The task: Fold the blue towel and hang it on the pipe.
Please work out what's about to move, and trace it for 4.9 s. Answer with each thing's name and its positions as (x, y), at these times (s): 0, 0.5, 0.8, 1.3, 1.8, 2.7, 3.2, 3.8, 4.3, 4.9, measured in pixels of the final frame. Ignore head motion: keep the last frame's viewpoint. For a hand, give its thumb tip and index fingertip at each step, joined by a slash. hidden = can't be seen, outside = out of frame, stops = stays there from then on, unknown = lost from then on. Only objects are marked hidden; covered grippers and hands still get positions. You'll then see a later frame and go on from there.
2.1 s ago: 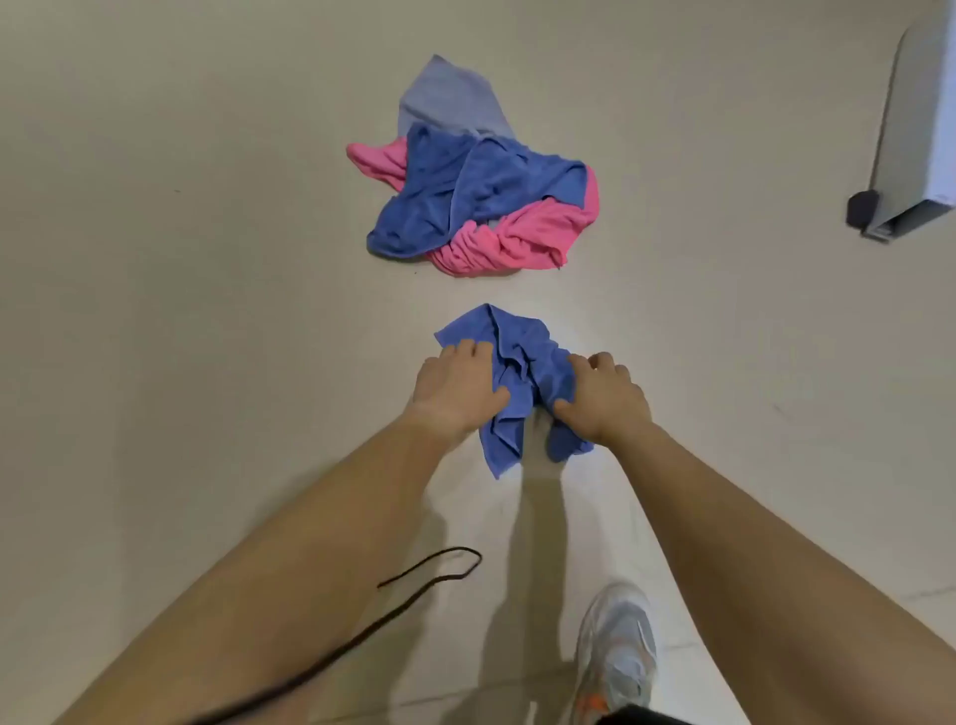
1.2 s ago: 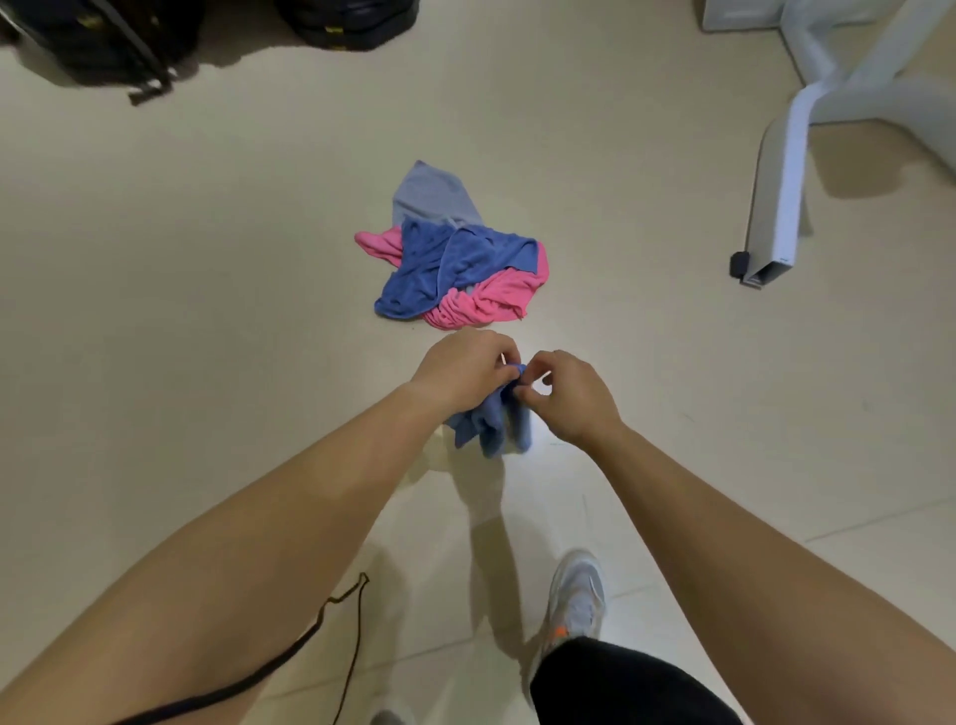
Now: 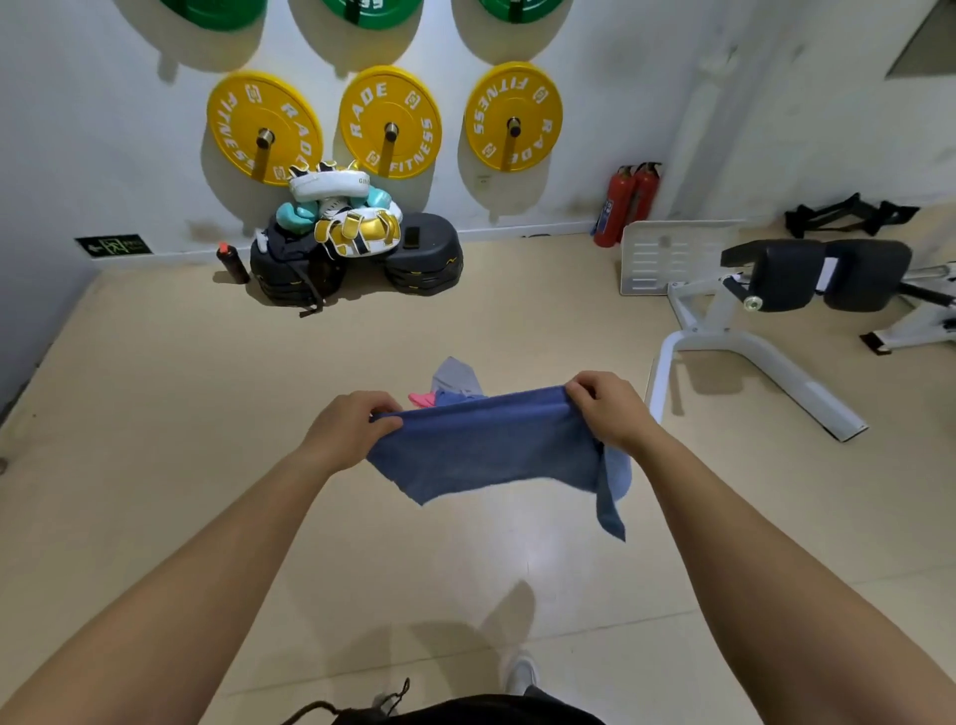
blue towel: (500, 441) (489, 450) (475, 445) (457, 403) (448, 410) (446, 460) (455, 459) (459, 436) (454, 436) (447, 430)
left hand: (392, 420)/(399, 427) (473, 387)/(485, 378) (464, 382)/(471, 382) (398, 340)/(401, 341) (350, 337)/(352, 337) (458, 419)/(457, 412) (456, 410)/(444, 413) (449, 392)/(451, 375) (448, 380)/(452, 391) (420, 405)/(423, 398)
right hand: (572, 385)/(565, 405) (488, 373)/(482, 379) (480, 373)/(473, 377) (545, 404)/(531, 401) (549, 393)/(553, 410) (474, 417)/(477, 410) (466, 409)/(458, 403) (467, 368)/(451, 376) (478, 355)/(462, 363) (466, 362)/(451, 368)

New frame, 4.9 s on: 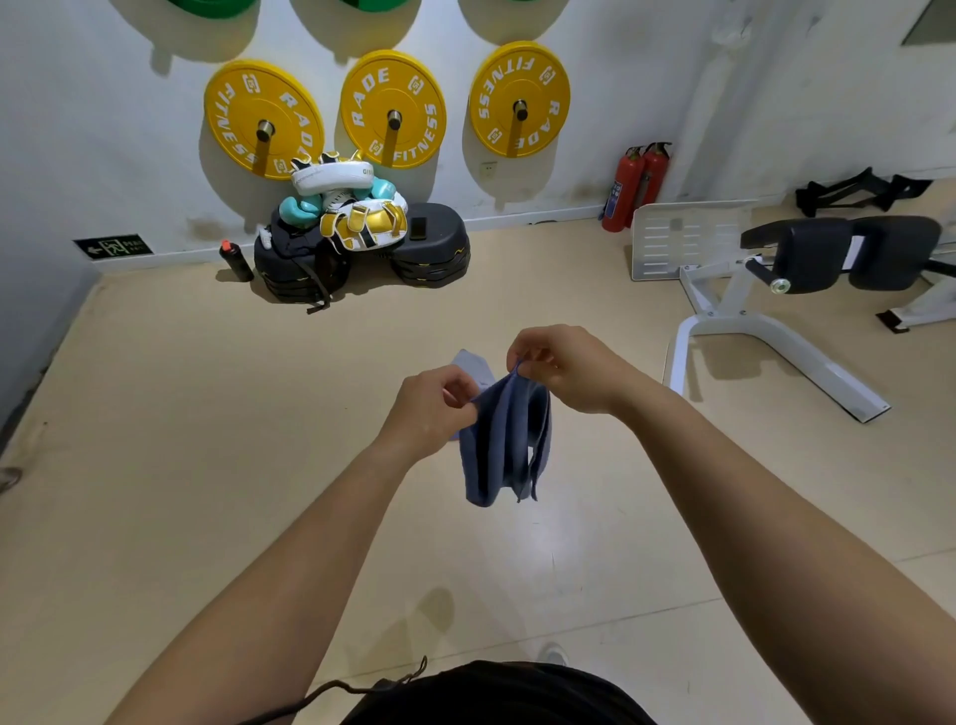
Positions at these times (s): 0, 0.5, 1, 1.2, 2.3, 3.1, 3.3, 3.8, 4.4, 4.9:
blue towel: (506, 435) (504, 431) (506, 428) (516, 431) (510, 486) (482, 477) (480, 476) (505, 452) (550, 394) (630, 372)
left hand: (473, 409)/(477, 402) (389, 443)/(399, 437) (387, 423)/(401, 420) (406, 428)/(408, 431) (494, 422)/(502, 411) (473, 432)/(482, 421) (468, 434)/(478, 425) (453, 405)/(465, 401) (523, 340)/(521, 341) (627, 310)/(625, 301)
right hand: (526, 363)/(510, 370) (582, 344)/(567, 351) (622, 373)/(606, 375) (624, 355)/(612, 358) (508, 418)/(499, 418) (516, 460)/(531, 465) (539, 474)/(538, 463) (550, 460)/(530, 445) (585, 384)/(585, 364) (643, 322)/(640, 322)

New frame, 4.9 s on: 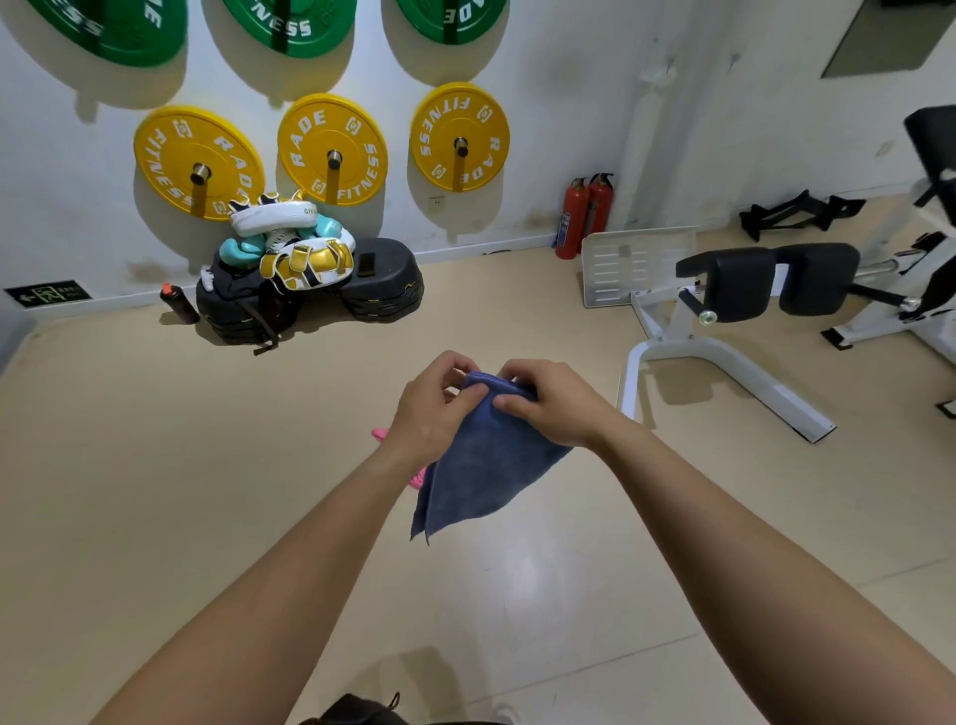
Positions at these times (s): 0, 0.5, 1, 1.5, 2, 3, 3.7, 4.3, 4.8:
blue towel: (485, 453) (510, 305) (449, 271) (455, 269) (465, 247) (605, 126) (649, 35) (676, 52) (669, 71)
left hand: (483, 384)/(479, 375) (461, 378)/(451, 384) (375, 249)/(380, 265) (452, 245)/(459, 260) (463, 230)/(465, 236) (597, 114)/(585, 126) (636, 22)/(629, 27) (664, 43)/(660, 47) (655, 62)/(652, 66)
right hand: (497, 398)/(495, 397) (549, 223)/(551, 226) (528, 237)/(529, 254) (460, 253)/(459, 251) (474, 243)/(465, 232) (613, 114)/(625, 111) (660, 28)/(666, 28) (687, 45)/(690, 45) (680, 69)/(681, 66)

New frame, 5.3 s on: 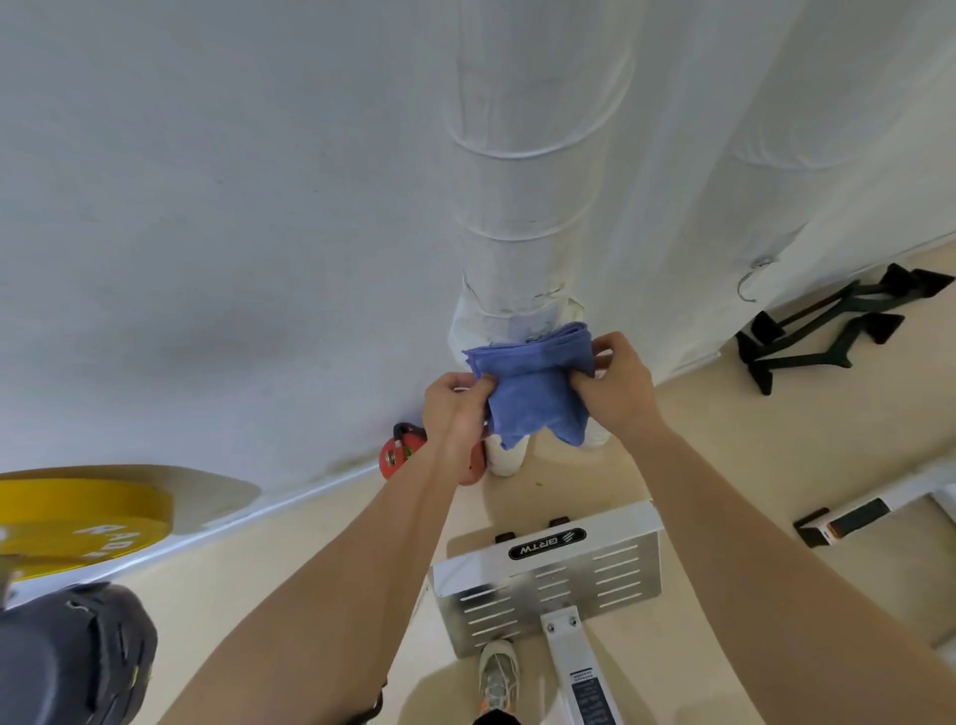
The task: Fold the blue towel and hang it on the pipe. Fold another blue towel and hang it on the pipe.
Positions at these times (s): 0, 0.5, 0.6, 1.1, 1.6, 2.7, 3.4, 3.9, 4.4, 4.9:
blue towel: (532, 384) (539, 386) (542, 386) (536, 379) (534, 380) (532, 380) (514, 380) (509, 386) stops
left hand: (490, 377)/(486, 388) (502, 380)/(507, 372) (518, 372)/(518, 359) (520, 415)/(505, 370) (528, 405)/(510, 369) (506, 383)/(512, 371) (444, 413)/(428, 364) (19, 708)/(27, 611) outside unknown
right hand: (571, 371)/(585, 360) (554, 351)/(582, 370) (556, 351)/(582, 363) (553, 405)/(557, 349) (548, 390)/(554, 351) (566, 379)/(556, 349) (540, 409)/(548, 355) (122, 694)/(155, 590) outside outside

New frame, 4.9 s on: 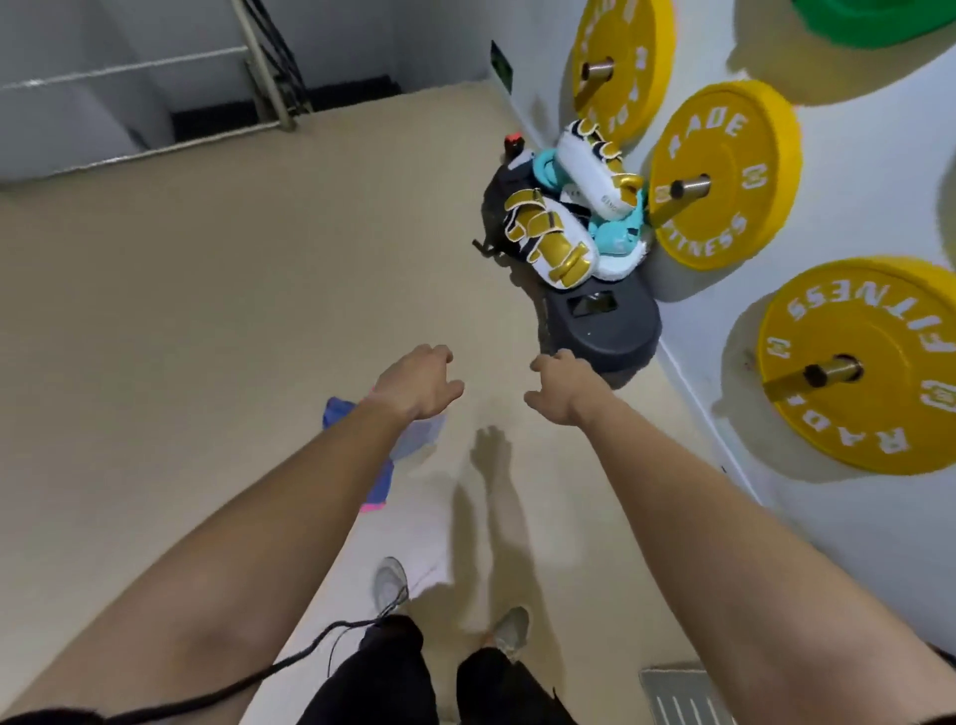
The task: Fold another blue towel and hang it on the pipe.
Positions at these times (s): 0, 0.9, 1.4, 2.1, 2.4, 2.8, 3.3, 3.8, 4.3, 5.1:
blue towel: (366, 456) (366, 456) (371, 448) (323, 397) (315, 351) (406, 305) (509, 447) (630, 505) (615, 552) (623, 535)
left hand: (457, 381)/(445, 357) (268, 426)/(260, 418) (344, 441)/(344, 430) (286, 373)/(286, 378) (247, 337)/(245, 342) (339, 279)/(334, 290) (527, 399)/(527, 398) (554, 431)/(561, 445) (661, 535)/(693, 533) (613, 462)/(615, 466)
right hand: (528, 392)/(538, 363) (330, 418)/(338, 402) (367, 439)/(368, 434) (319, 353)/(319, 359) (325, 267)/(322, 281) (426, 272)/(423, 271) (563, 409)/(550, 414) (775, 571)/(765, 582) (692, 563)/(720, 524) (739, 629)/(728, 649)

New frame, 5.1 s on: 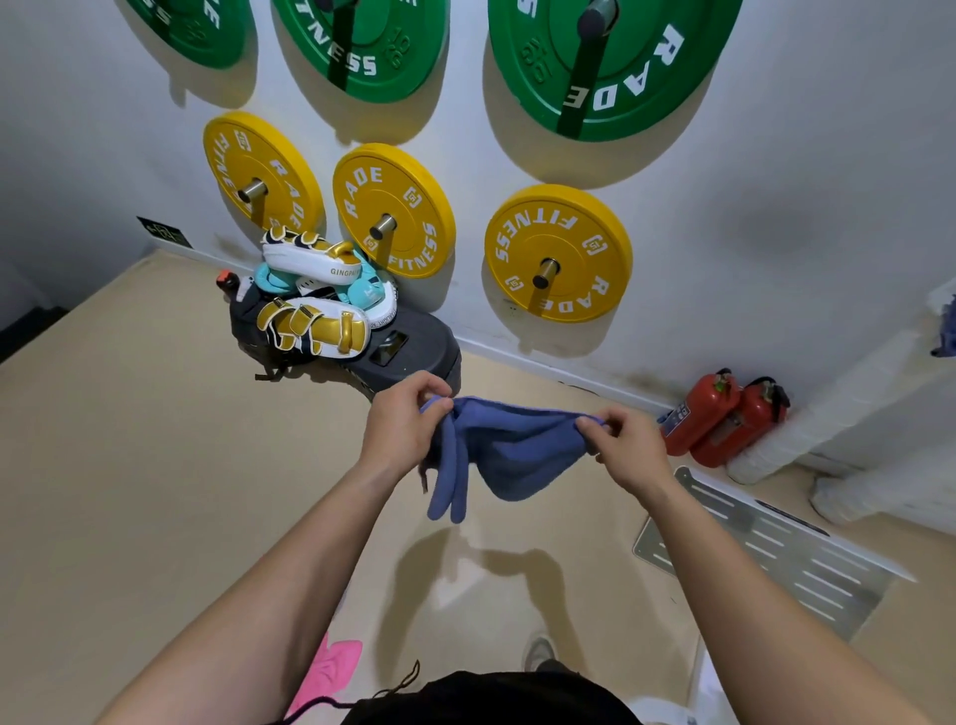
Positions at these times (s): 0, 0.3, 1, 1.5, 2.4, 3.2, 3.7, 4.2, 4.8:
blue towel: (505, 445) (493, 486) (488, 508) (499, 507) (507, 462) (512, 443) (474, 435) (468, 458) (473, 442)
left hand: (446, 397)/(448, 397) (459, 425)/(461, 425) (490, 456)/(488, 456) (489, 447)/(489, 454) (428, 487)/(433, 481) (400, 457)/(396, 449) (362, 382)/(359, 382) (438, 418)/(432, 422) (362, 408)/(360, 414)
right hand: (580, 420)/(584, 435) (539, 427)/(547, 436) (515, 460)/(504, 453) (505, 458)/(497, 456) (532, 378)/(518, 385) (603, 379)/(595, 385) (584, 396)/(576, 404) (521, 435)/(520, 437) (575, 417)/(574, 422)

